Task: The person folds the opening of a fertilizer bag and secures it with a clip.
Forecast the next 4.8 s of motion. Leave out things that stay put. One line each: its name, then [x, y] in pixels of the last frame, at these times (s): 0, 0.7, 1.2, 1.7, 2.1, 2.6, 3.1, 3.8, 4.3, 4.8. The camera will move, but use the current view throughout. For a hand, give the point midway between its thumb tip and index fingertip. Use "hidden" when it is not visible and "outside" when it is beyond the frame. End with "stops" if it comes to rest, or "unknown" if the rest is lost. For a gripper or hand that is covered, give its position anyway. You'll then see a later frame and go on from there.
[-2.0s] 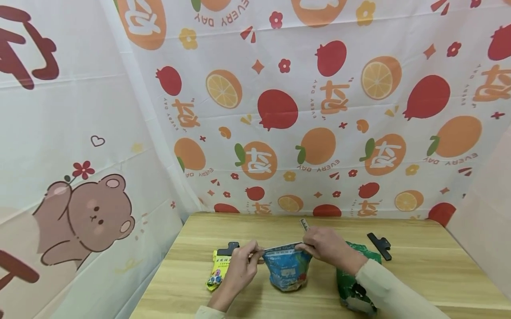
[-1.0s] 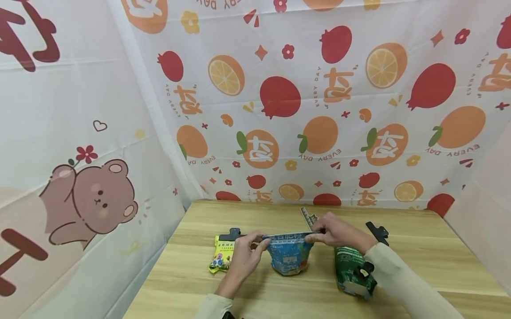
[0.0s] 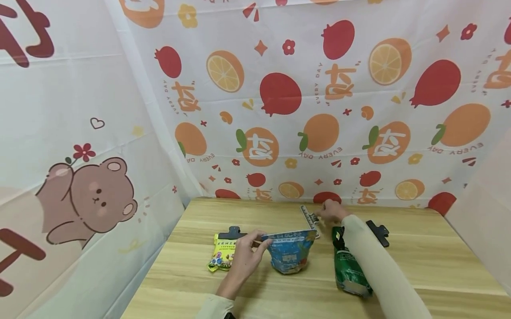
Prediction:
silver metal clip: [311, 220] [315, 220] [313, 212] [304, 205] [299, 207] [294, 211] [296, 210] [292, 221] [290, 228] [290, 231]
left hand: [259, 241] [261, 241] [265, 244] [269, 250] stops
right hand: [307, 216] [306, 217] [301, 213] [296, 204] [289, 207] [285, 210] [287, 209] [283, 219] [281, 225] [282, 229]

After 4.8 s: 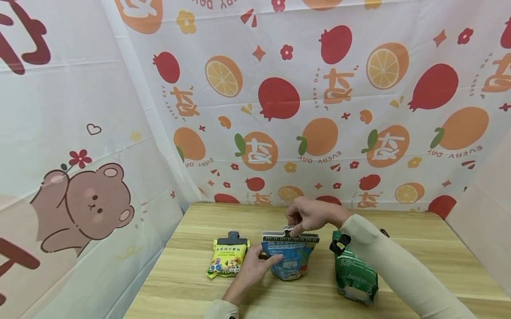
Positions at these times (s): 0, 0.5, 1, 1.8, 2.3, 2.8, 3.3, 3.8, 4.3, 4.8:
right hand: [281, 233] [281, 237] [280, 238] [280, 240] [279, 241] [276, 232] [289, 219] [294, 233] [292, 254] [286, 260]

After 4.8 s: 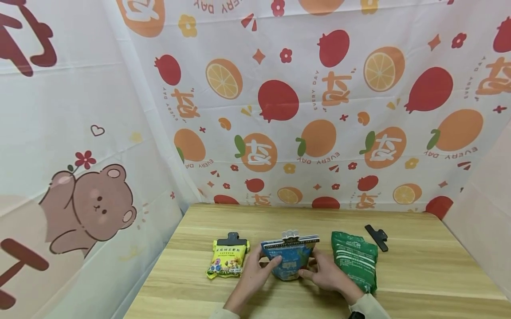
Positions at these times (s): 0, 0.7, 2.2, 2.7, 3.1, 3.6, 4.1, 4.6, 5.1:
blue fertilizer bag: [289, 259] [288, 257] [286, 246] [286, 244] [286, 243] [286, 245] [285, 246] stops
silver metal clip: [291, 240] [289, 237] [286, 221] [286, 219] [286, 218] [286, 218] [286, 220] stops
left hand: [266, 252] [265, 247] [260, 243] stops
right hand: [287, 261] [284, 261] [288, 244] [287, 245] [286, 245] [286, 247] [285, 249] stops

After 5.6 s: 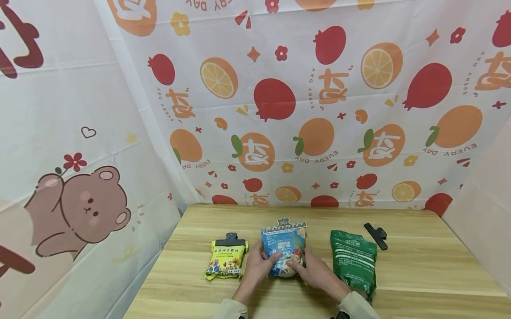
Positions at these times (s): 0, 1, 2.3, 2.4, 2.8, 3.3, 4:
left hand: [261, 246] [260, 250] [262, 250] [261, 249] [260, 246] [257, 242] [257, 237]
right hand: [282, 252] [280, 257] [279, 266] [277, 263] [276, 263] [275, 261] [279, 257]

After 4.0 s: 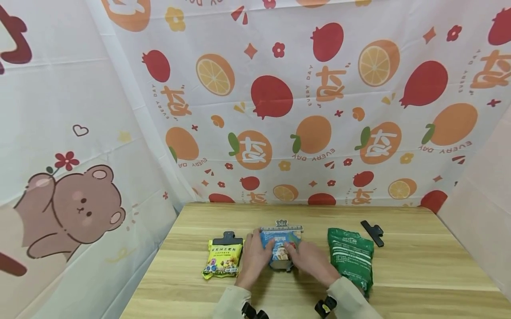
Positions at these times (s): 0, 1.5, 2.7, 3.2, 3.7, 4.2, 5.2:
green fertilizer bag: [351, 261] [351, 261] [352, 263] [352, 263] [350, 261] [345, 257] [340, 243]
left hand: [254, 235] [304, 234] [323, 243] [326, 245] [324, 246] [320, 243] [314, 232]
right hand: [277, 255] [341, 232] [355, 257] [352, 256] [350, 251] [348, 242] [345, 230]

